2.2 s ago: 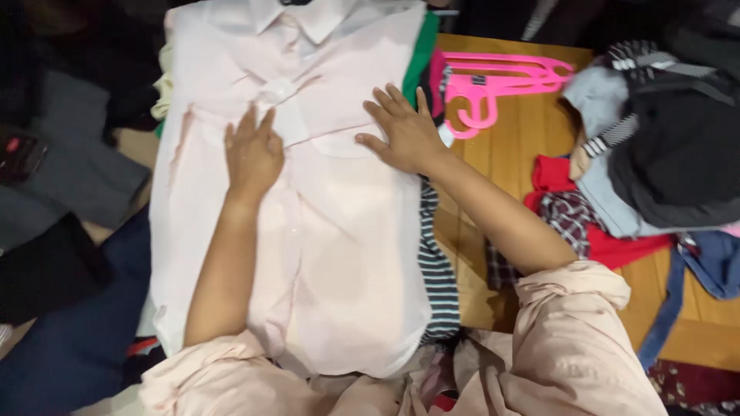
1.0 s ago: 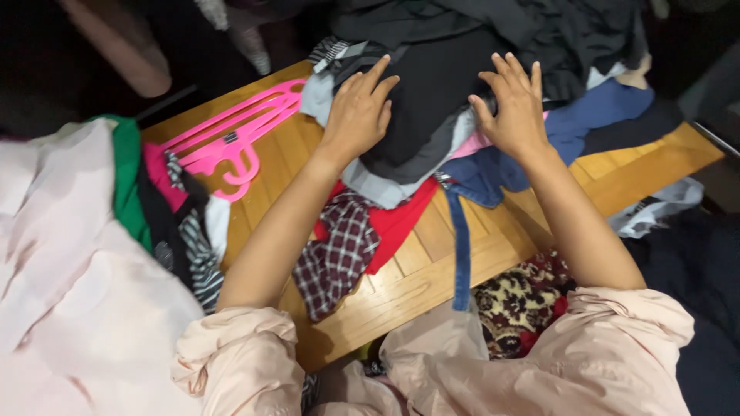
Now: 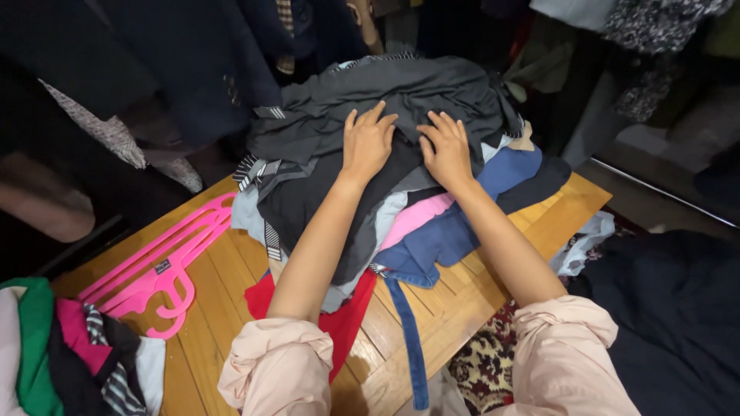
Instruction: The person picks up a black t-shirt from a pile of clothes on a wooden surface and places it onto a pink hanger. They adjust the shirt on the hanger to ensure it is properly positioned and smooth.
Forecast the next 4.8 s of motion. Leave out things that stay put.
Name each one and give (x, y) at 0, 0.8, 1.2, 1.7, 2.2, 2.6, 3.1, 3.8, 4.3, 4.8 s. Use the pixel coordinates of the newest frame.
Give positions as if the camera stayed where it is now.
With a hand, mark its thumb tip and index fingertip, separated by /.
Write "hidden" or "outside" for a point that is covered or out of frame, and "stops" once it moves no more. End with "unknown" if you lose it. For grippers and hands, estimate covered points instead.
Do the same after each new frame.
black t-shirt: (399, 98) (388, 133) (356, 172) (302, 236) (236, 321) (215, 340) (260, 337) (263, 342) (257, 333) (264, 336)
left hand: (393, 128)/(395, 116) (345, 186)/(352, 168) (240, 169)/(239, 175) (153, 241)/(159, 233) (34, 365)/(61, 346) (55, 381)/(80, 369) (150, 299)/(152, 300) (100, 268)/(103, 273) (75, 294)/(51, 294) (57, 325)/(87, 296)
right hand: (421, 139)/(419, 128) (388, 196)/(407, 196) (347, 278)/(357, 269) (252, 385)/(275, 374) outside outside (221, 285)/(215, 276) (209, 282)/(219, 276) (250, 231)/(254, 218) (255, 236)/(261, 203)

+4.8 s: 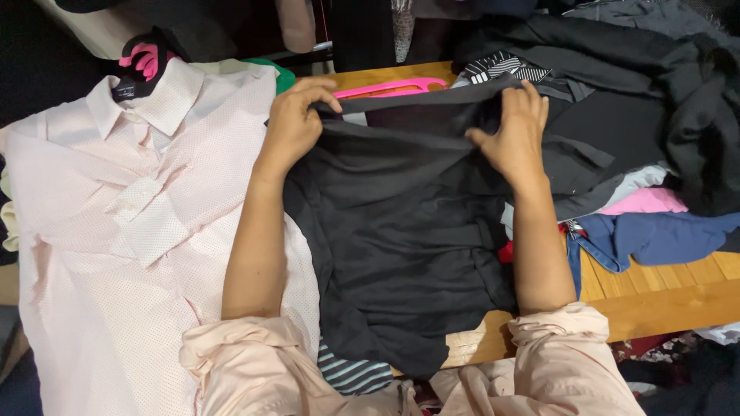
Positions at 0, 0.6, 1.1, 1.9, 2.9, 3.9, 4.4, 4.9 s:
black t-shirt: (407, 225) (366, 234) (247, 262) (89, 212) stops
pale pink collared shirt: (145, 243) (145, 243) (145, 243) (180, 259) (190, 253) (183, 254) (188, 252) (179, 250)
dark grey hanger: (127, 88) (127, 88) (127, 88) (141, 85) (164, 100) (157, 108) (153, 112) (168, 119)
left hand: (304, 121)/(337, 110) (232, 111)/(251, 113) (94, 129)/(117, 119) (137, 97)/(132, 82) (111, 108)/(99, 100) (90, 102)/(81, 95) (101, 120)/(92, 107) (139, 98)/(122, 84)
right hand: (469, 135)/(499, 106) (424, 107)/(426, 105) (305, 84)/(303, 79) (164, 93)/(150, 77) (188, 108)/(187, 93) (162, 111)/(163, 111) (164, 119)/(154, 108) (157, 103)/(161, 93)

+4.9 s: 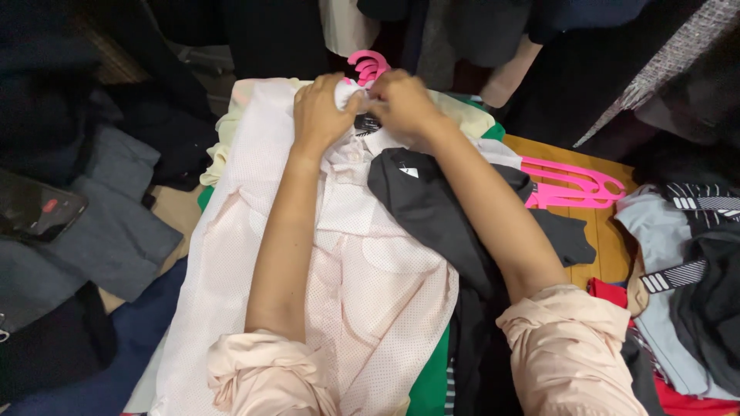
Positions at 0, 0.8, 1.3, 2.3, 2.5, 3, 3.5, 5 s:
pink plastic hanger: hidden (364, 75) (364, 75) (357, 87) (359, 92) (369, 94) (382, 99) (427, 118)
pale pink collared shirt: (330, 243) (331, 236) (323, 235) (323, 280) stops
dark grey hanger: (368, 121) (366, 109) (355, 119) (352, 243) stops
cream blouse: (222, 144) (222, 144) (222, 144) (343, 125) (342, 130) (338, 123) (331, 121) (337, 130)
left hand: (357, 96)/(345, 77) (366, 121)/(349, 84) (310, 48)/(319, 63) (323, 94)/(317, 80) (301, 96)/(308, 86) (285, 75)/(282, 68) (268, 76)/(257, 63) (260, 94)/(260, 87)
right hand: (366, 104)/(371, 96) (379, 101)/(390, 81) (383, 87)/(413, 97) (365, 102)/(369, 90) (372, 103)/(375, 96) (392, 110)/(371, 80) (338, 87)/(325, 77) (368, 111)/(359, 92)

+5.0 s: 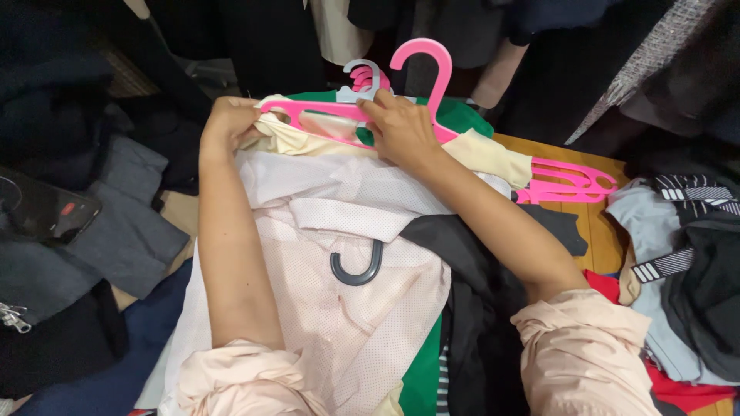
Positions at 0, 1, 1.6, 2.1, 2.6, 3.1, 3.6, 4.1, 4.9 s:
pink plastic hanger: (425, 131) (429, 141) (467, 138) (508, 135) (482, 143) (479, 128) (514, 213) (518, 119) (508, 137)
pale pink collared shirt: (321, 289) (321, 289) (321, 289) (321, 289) (321, 289) (321, 289) (325, 300) (346, 241) (341, 236)
dark grey hanger: (357, 254) (357, 254) (357, 254) (357, 254) (357, 254) (357, 254) (357, 254) (358, 82) (364, 103)
cream blouse: (341, 143) (342, 146) (353, 140) (364, 139) (364, 139) (359, 131) (231, 165) stops
left hand: (267, 111)/(267, 104) (274, 127)/(275, 120) (296, 92)/(304, 77) (305, 166)/(300, 153) (336, 147)/(332, 129) (333, 140)/(330, 127) (280, 208)/(286, 190) (274, 93)/(274, 80) (300, 104)/(298, 96)

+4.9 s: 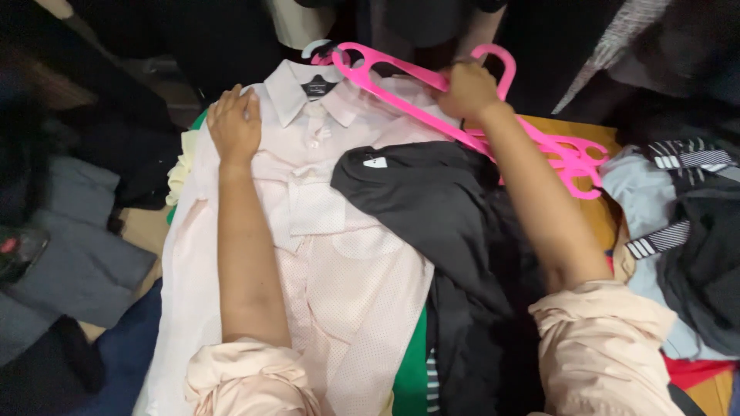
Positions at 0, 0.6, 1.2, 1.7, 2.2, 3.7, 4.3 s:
black t-shirt: (468, 248) (506, 299) (499, 297) (503, 317) (494, 314) (501, 328) (509, 328)
pink plastic hanger: (480, 116) (600, 215) (662, 273) (720, 300) (691, 290) (656, 287) (711, 306)
pale pink collared shirt: (306, 243) (324, 296) stops
left hand: (254, 99)/(252, 89) (382, 171)/(372, 164) (383, 150)/(398, 136) (505, 193)/(538, 160) (477, 203)/(513, 166) (571, 241)/(574, 234) (554, 233)/(561, 191)
right hand: (427, 90)/(433, 81) (551, 199)/(550, 177) (605, 238)/(610, 204) (647, 246)/(669, 211) (617, 248)/(625, 221) (581, 252)/(592, 241) (619, 253)/(638, 247)

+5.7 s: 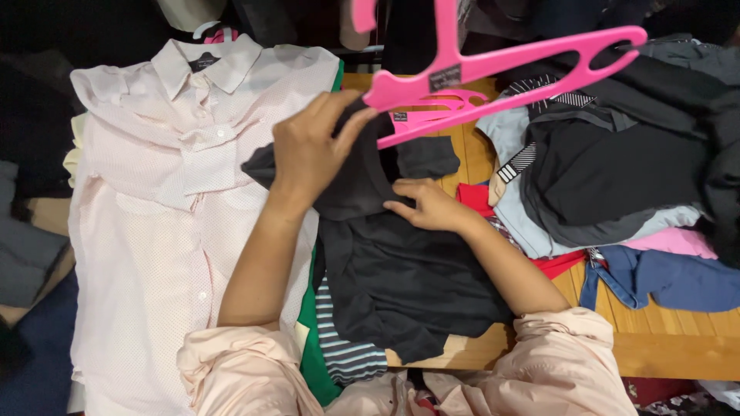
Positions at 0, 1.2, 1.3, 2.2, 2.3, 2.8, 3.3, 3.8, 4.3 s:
black t-shirt: (393, 248) (399, 221) (399, 221) (409, 227) (409, 226) (411, 226) (414, 220) (408, 234) (411, 205)
pink plastic hanger: (445, 83) (377, 94) (378, 97) (404, 128) (409, 128) (410, 111) (379, 89) (422, 126) (510, 79)
left hand: (376, 117)/(363, 99) (315, 105)/(304, 91) (319, 109)/(308, 93) (346, 132)/(342, 116) (356, 134)/(352, 117) (344, 115)/(346, 99) (303, 91)/(301, 86) (348, 118)/(351, 107) (274, 103)/(256, 125)
right hand: (389, 203)/(391, 199) (503, 127)/(515, 129) (502, 128)/(522, 132) (512, 125)/(547, 137) (508, 130)/(542, 146) (503, 130)/(512, 127) (559, 132)/(569, 120) (491, 136)/(498, 117) (560, 105)/(572, 93)

